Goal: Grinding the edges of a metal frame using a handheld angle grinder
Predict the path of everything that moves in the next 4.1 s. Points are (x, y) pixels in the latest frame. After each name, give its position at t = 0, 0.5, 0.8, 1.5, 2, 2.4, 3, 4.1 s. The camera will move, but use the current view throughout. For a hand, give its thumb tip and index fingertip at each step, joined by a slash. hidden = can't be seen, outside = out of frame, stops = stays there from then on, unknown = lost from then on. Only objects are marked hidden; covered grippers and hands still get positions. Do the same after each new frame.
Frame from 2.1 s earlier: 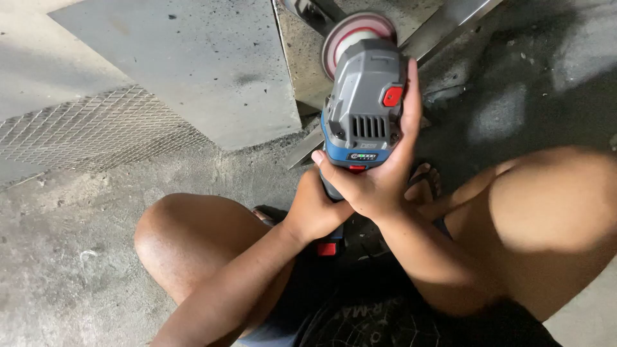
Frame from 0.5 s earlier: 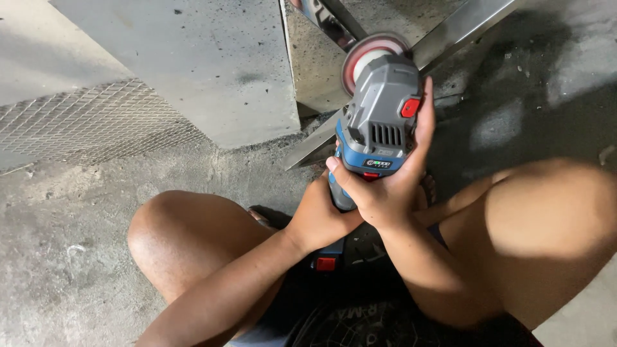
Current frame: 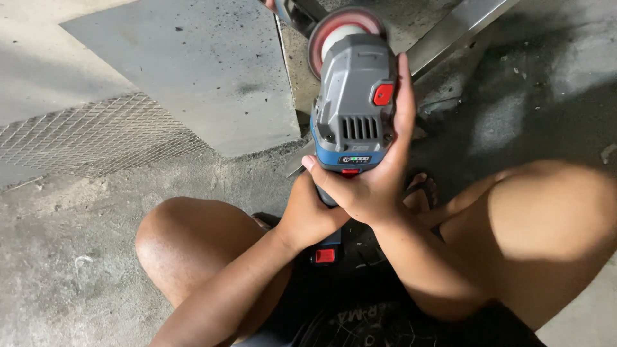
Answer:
blue and grey cordless angle grinder: (353, 142) (364, 148) (355, 144) (361, 148) (352, 143) (364, 153) (347, 145) (346, 148)
left hand: (355, 206)/(354, 169) (357, 213)/(355, 179) (358, 212)/(355, 179) (361, 212)/(360, 179) (355, 205)/(355, 173) (366, 217)/(367, 182) (354, 210)/(352, 176) (355, 214)/(354, 174)
right hand: (313, 157)/(403, 67) (323, 162)/(412, 88) (317, 158)/(405, 76) (323, 164)/(409, 81) (314, 160)/(400, 66) (323, 170)/(409, 84) (304, 167)/(386, 61) (303, 167)/(387, 68)

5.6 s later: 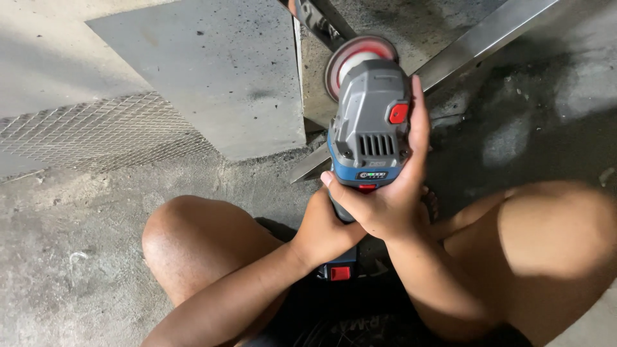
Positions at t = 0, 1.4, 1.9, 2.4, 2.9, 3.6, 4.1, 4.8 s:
blue and grey cordless angle grinder: (367, 158) (370, 141) (386, 150) (336, 141) (336, 149) (325, 141) (340, 146) (341, 144)
left hand: (369, 221)/(368, 184) (371, 225)/(372, 182) (377, 238)/(371, 194) (356, 223)/(350, 170) (354, 226)/(349, 175) (350, 218)/(335, 156) (352, 224)/(348, 177) (348, 231)/(348, 183)
right hand: (331, 174)/(416, 86) (324, 167)/(422, 39) (337, 175)/(438, 72) (285, 176)/(370, 25) (283, 179)/(372, 41) (269, 176)/(356, 20) (285, 179)/(376, 33) (283, 179)/(378, 26)

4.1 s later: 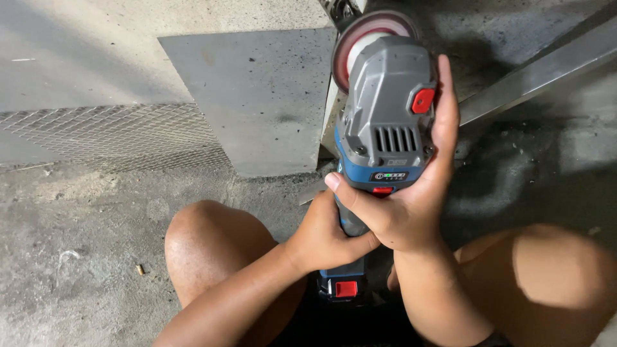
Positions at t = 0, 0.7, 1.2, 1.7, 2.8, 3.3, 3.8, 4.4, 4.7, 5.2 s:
blue and grey cordless angle grinder: (385, 158) (387, 156) (393, 154) (396, 150) (403, 163) (395, 171) (384, 161) (391, 168) (391, 170) (378, 161)
left hand: (379, 232)/(379, 188) (375, 238)/(380, 194) (378, 248)/(377, 213) (381, 247)/(378, 216) (397, 251)/(396, 209) (389, 246)/(389, 205) (389, 229)/(389, 177) (390, 240)/(388, 198) (391, 241)/(390, 201) (385, 228)/(383, 180)
right hand: (338, 178)/(442, 69) (338, 178)/(446, 64) (345, 187)/(440, 42) (351, 185)/(444, 38) (360, 188)/(459, 82) (350, 188)/(451, 99) (340, 180)/(442, 79) (348, 186)/(446, 98) (349, 188)/(445, 105) (339, 181)/(430, 84)

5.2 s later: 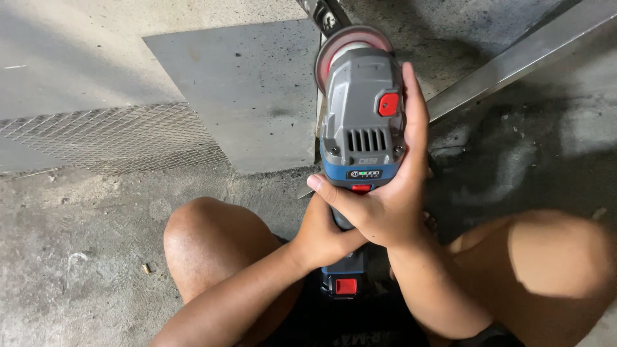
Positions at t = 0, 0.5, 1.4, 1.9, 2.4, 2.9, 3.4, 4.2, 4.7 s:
blue and grey cordless angle grinder: (361, 156) (370, 163) (377, 168) (363, 154) (366, 162) (366, 156) (345, 150) (350, 144) (354, 160)
left hand: (374, 223)/(369, 175) (376, 233)/(376, 194) (384, 238)/(382, 198) (374, 221)/(371, 175) (373, 228)/(373, 188) (372, 223)/(371, 185) (357, 214)/(354, 172) (362, 213)/(358, 167) (365, 227)/(364, 181)
right hand: (319, 178)/(405, 74) (330, 183)/(415, 89) (335, 189)/(418, 101) (317, 176)/(408, 70) (323, 181)/(409, 83) (323, 175)/(414, 73) (295, 173)/(391, 57) (299, 170)/(400, 49) (304, 185)/(398, 70)

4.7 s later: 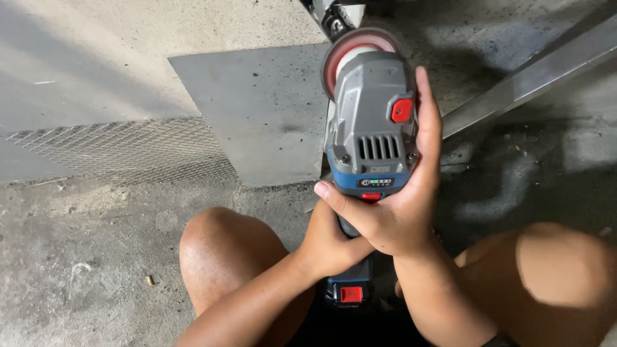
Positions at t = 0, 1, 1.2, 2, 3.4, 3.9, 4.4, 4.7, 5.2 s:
blue and grey cordless angle grinder: (371, 164) (376, 166) (392, 173) (390, 169) (382, 168) (388, 176) (358, 157) (344, 147) (375, 169)
left hand: (379, 230)/(378, 185) (381, 225)/(381, 186) (390, 236)/(390, 199) (389, 228)/(388, 188) (381, 221)/(384, 183) (385, 223)/(387, 184) (369, 211)/(371, 172) (358, 208)/(357, 167) (373, 226)/(374, 190)
right hand: (325, 187)/(418, 79) (337, 185)/(424, 90) (352, 187)/(442, 109) (355, 183)/(438, 106) (349, 181)/(432, 106) (352, 186)/(436, 120) (318, 176)/(407, 76) (300, 174)/(398, 57) (335, 181)/(426, 94)

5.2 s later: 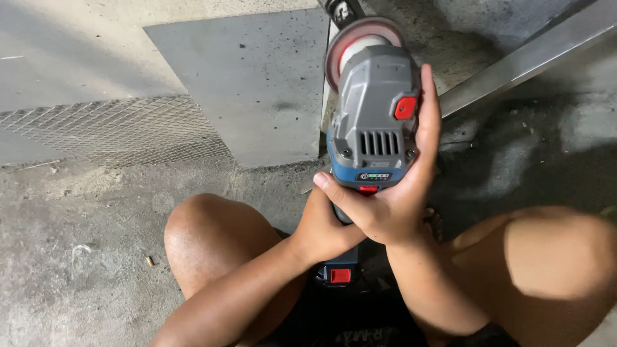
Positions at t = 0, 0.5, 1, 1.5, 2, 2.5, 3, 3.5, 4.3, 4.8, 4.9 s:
blue and grey cordless angle grinder: (369, 159) (395, 174) (402, 181) (390, 173) (396, 177) (384, 167) (410, 176) (419, 204) (417, 196) stops
left hand: (369, 219)/(371, 180) (385, 230)/(385, 196) (389, 235)/(384, 204) (381, 228)/(379, 194) (385, 231)/(380, 197) (384, 227)/(380, 192) (389, 235)/(385, 206) (389, 253)/(390, 225) (396, 248)/(384, 229) stops
right hand: (324, 174)/(424, 75) (361, 185)/(448, 125) (373, 187)/(452, 143) (362, 179)/(445, 123) (366, 184)/(449, 136) (358, 176)/(443, 113) (382, 187)/(463, 142) (525, 212)/(547, 205) unknown

